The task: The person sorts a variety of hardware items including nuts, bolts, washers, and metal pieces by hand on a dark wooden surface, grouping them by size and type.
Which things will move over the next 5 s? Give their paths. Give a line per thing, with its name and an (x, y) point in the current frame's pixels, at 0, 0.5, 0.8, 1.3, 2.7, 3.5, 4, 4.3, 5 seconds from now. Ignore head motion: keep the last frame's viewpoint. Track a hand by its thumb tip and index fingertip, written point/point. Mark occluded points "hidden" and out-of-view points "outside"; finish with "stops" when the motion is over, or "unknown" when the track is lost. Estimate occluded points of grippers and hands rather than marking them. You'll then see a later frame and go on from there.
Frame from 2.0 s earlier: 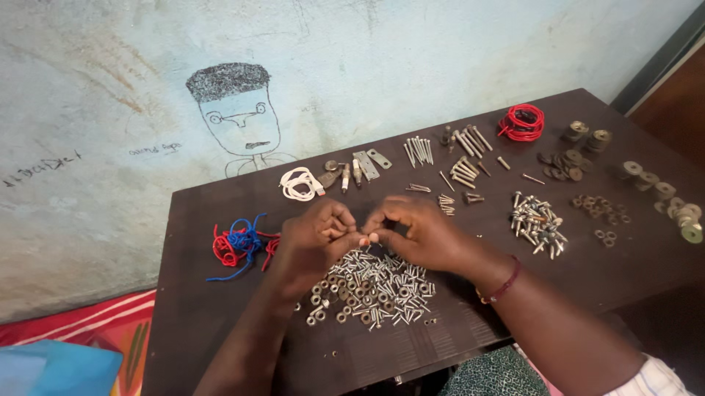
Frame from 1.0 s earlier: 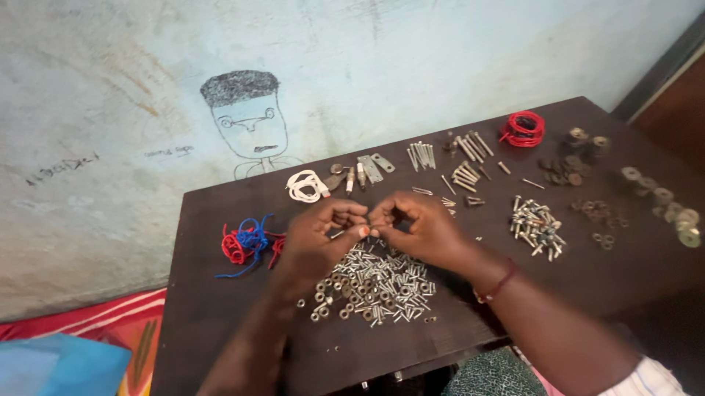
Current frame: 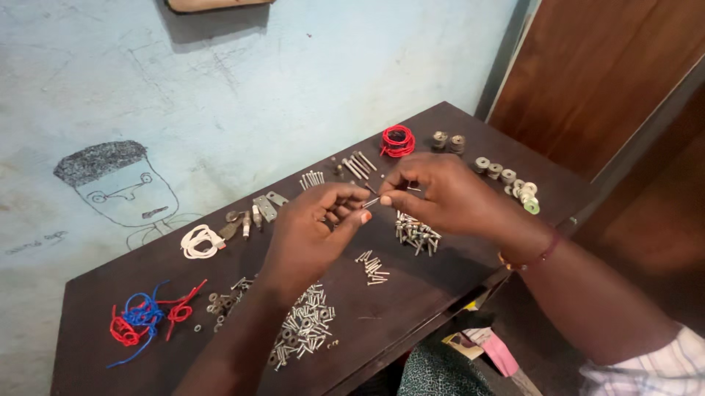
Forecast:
thin metal nails: (371, 201) (324, 218) (306, 225) stops
short silver bolt: hidden hidden hidden hidden hidden (224, 304) (254, 299) (343, 263) (412, 227)
left hand: (364, 216)/(365, 196) (297, 239)/(287, 237) (297, 239)/(282, 237) (280, 242)/(281, 239) (209, 369)/(201, 370) (220, 317)/(216, 321) (253, 315)/(248, 306) (304, 309)/(300, 303) (407, 261)/(402, 239)
right hand: (386, 203)/(387, 195) (315, 220)/(319, 216) (312, 228)/(319, 223) (308, 229)/(309, 224) (223, 360)/(217, 353) (228, 308)/(220, 298) (260, 304)/(258, 294) (347, 269)/(341, 257) (418, 229)/(421, 219)

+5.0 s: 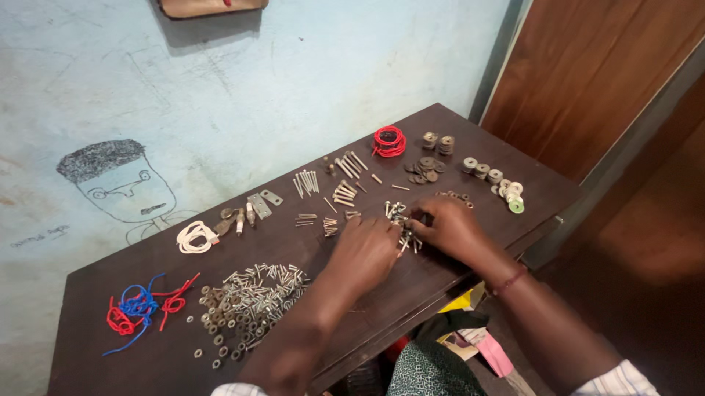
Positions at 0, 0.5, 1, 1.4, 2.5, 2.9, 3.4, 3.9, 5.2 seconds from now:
left hand: (399, 255)/(394, 233) (400, 253)/(398, 234) (227, 310)/(224, 310) (194, 334)/(197, 326) (214, 337)/(207, 329) (223, 340)/(215, 327) (221, 343)/(210, 333) (218, 338)/(215, 328) (193, 321)/(194, 317)
right hand: (411, 224)/(414, 215) (415, 216)/(414, 210) (351, 266)/(344, 258) (252, 328)/(247, 327) (237, 338)/(233, 324) (238, 326)/(236, 317) (243, 305)/(243, 296) (263, 313)/(250, 309) (235, 290)/(241, 286)

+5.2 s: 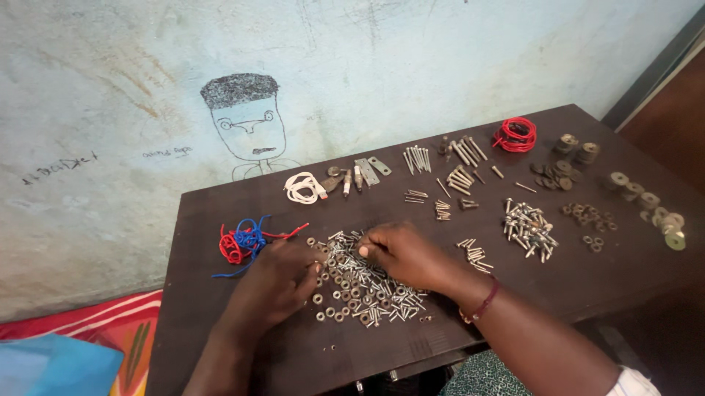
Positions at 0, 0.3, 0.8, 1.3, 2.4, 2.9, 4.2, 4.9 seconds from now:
small dark washer: hidden hidden hidden hidden hidden hidden (371, 216) (488, 196)
left hand: (319, 268)/(319, 265) (311, 264)/(321, 253) (309, 266)/(321, 252) (318, 261)/(337, 250) (315, 266)/(333, 251) (319, 263)/(333, 252) (365, 226)/(368, 214) (482, 206)/(480, 196)
right hand: (360, 250)/(362, 247) (366, 242)/(371, 241) (353, 274)/(357, 274) (386, 240)/(380, 235) (360, 274)/(351, 273) (365, 272)/(358, 271) (378, 222)/(378, 213) (496, 202)/(493, 193)

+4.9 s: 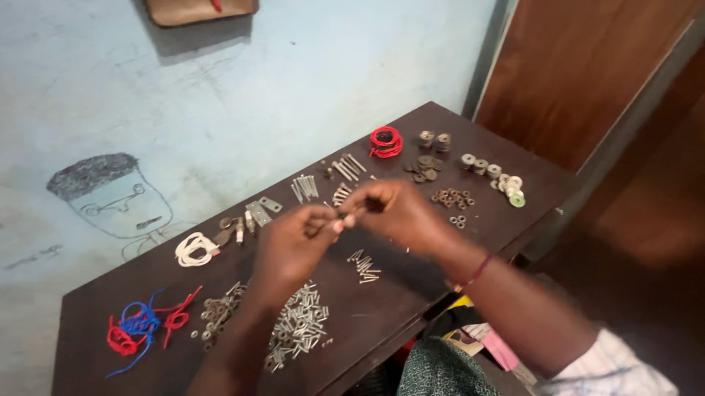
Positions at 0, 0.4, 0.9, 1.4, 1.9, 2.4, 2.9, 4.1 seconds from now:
small dark washer: (340, 216) (420, 154) hidden hidden hidden hidden hidden hidden
left hand: (338, 227)/(337, 217) (410, 169)/(408, 162) (400, 175)/(405, 172) (396, 181)/(399, 179) (384, 182)/(389, 177) (233, 320)/(239, 313) (218, 321)/(225, 314) (212, 318)/(209, 312)
right hand: (348, 219)/(343, 212) (423, 156)/(420, 151) (412, 162)/(411, 156) (409, 170)/(409, 165) (414, 164)/(411, 164) (311, 297)/(305, 294) (285, 318)/(275, 313) (243, 321)/(235, 318)

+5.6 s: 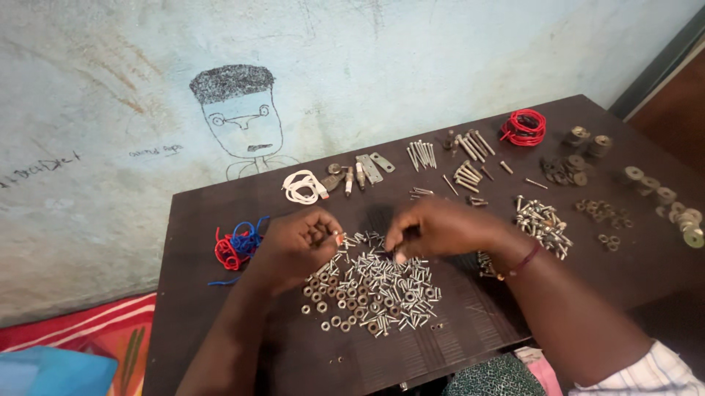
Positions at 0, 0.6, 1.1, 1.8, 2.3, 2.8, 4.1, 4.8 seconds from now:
small silver nuts: (338, 234) (343, 244) (347, 247) (343, 237) (340, 232) (362, 237) (328, 204) (354, 215)
left hand: (337, 244)/(337, 239) (342, 253)/(341, 247) (348, 256)/(348, 241) (345, 245)/(345, 235) (343, 240)/(345, 234) (363, 245)/(360, 242) (330, 210)/(330, 205) (355, 226)/(356, 220)
right hand: (399, 262)/(389, 250) (388, 270)/(379, 266) (381, 282)/(376, 271) (386, 278)/(375, 278) (380, 272)/(371, 268) (369, 231)/(365, 234) (344, 256)/(339, 250) (362, 216)/(359, 215)

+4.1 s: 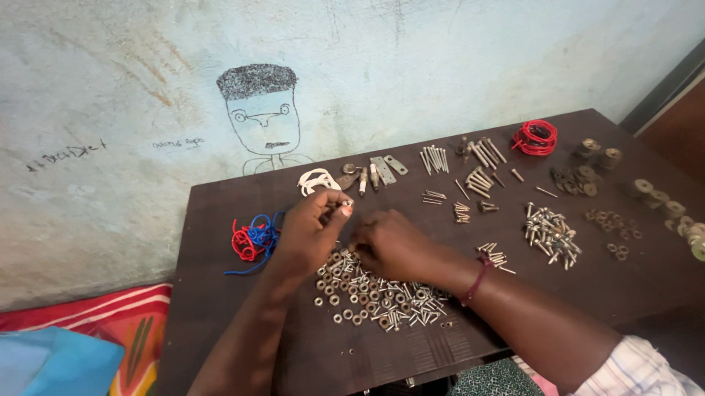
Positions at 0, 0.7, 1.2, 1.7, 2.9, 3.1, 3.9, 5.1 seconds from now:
small silver nuts: (347, 204) (372, 216) (378, 219) (377, 227) (378, 227) (376, 226) (386, 234) (392, 234)
slim silver screw: hidden hidden hidden hidden hidden hidden (416, 272) (407, 237)
left hand: (348, 210)/(348, 205) (372, 227)/(373, 221) (379, 229)/(380, 222) (373, 231)/(370, 222) (375, 234)/(373, 225) (374, 234)/(373, 225) (381, 242)/(381, 232) (392, 241)/(392, 239)
right hand: (359, 256)/(355, 250) (380, 217)/(376, 216) (389, 221)/(385, 216) (430, 269)/(416, 261) (440, 240)/(430, 233) (439, 261)/(427, 252) (432, 275)/(420, 267) (415, 239)/(414, 222)

